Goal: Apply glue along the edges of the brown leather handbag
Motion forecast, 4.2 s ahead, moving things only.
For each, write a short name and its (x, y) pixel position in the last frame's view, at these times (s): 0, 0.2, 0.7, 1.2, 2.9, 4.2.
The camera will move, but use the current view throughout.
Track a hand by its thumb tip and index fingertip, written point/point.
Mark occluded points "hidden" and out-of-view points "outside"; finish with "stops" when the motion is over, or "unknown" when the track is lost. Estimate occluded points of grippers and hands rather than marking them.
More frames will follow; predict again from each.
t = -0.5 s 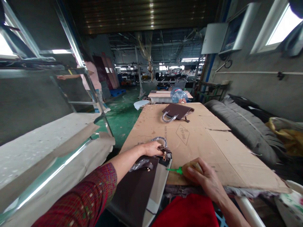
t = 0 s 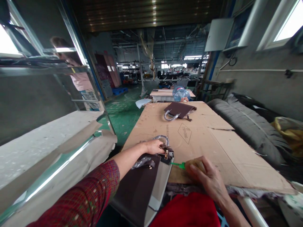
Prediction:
glue bottle with green nozzle: (193, 166) (191, 174) (191, 180) (190, 191) (192, 210) (187, 216)
right hand: (191, 166)/(194, 170) (190, 170)/(194, 174) (191, 175)/(193, 178) (191, 186)/(191, 188) (189, 210)/(189, 211) (185, 209)/(188, 220)

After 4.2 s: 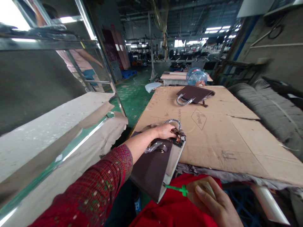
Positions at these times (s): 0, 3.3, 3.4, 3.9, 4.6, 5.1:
brown leather handbag with beige sides: (156, 163) (164, 138) (166, 138) (162, 148) (158, 158) (157, 157)
glue bottle with green nozzle: (198, 191) (233, 177) (231, 174) (213, 169) stops
left hand: (176, 138)/(174, 137) (176, 124)/(174, 123) (177, 126)/(176, 126) (172, 139)/(168, 142) (159, 162)/(156, 170) (157, 167)/(160, 171)
right hand: (197, 186)/(197, 194) (245, 174)/(241, 167) (240, 171)/(231, 164) (214, 166)/(213, 170) (215, 167)/(215, 173) (216, 168)/(215, 169)

